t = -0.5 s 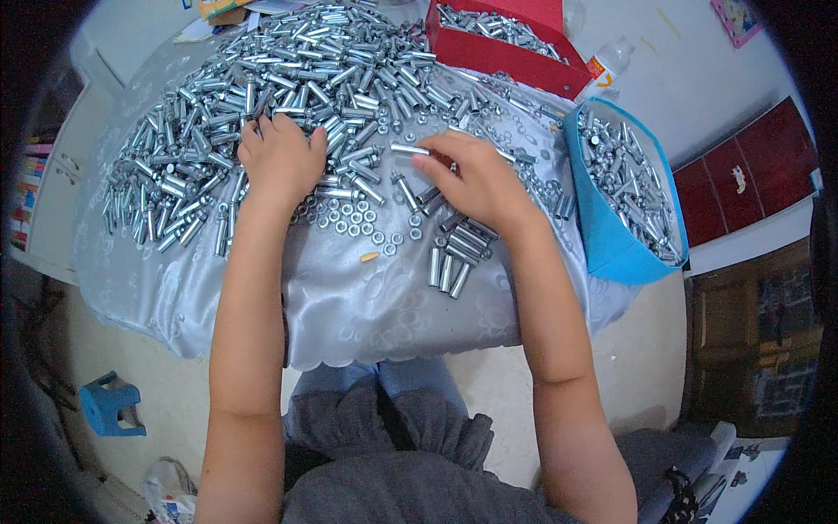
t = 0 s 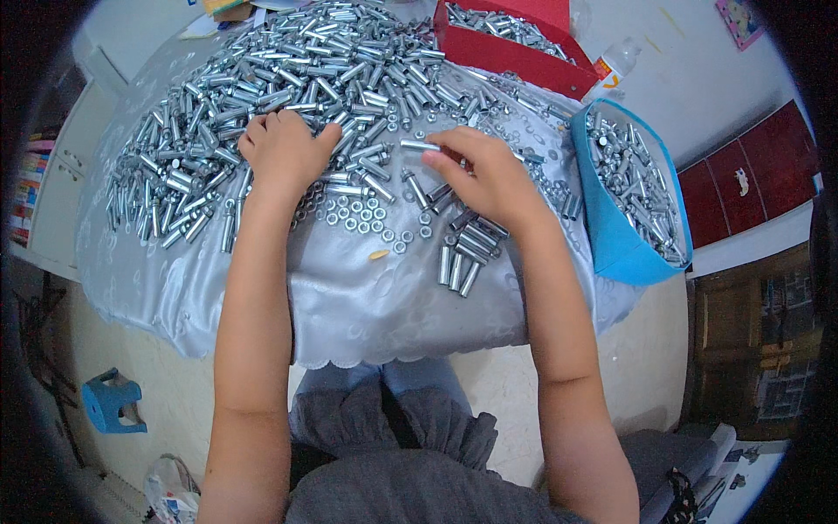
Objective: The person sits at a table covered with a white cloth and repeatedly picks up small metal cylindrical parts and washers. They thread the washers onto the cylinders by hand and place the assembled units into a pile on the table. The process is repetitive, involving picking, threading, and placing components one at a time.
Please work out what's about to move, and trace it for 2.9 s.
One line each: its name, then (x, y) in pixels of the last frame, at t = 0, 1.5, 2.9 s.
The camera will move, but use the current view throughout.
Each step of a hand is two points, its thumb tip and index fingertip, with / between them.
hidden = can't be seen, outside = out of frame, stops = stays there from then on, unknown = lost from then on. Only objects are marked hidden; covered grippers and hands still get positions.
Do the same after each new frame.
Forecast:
small metal washer: hidden (308, 93) (427, 136)
left hand: (330, 132)/(288, 127) (323, 95)/(316, 89) (421, 146)/(421, 144)

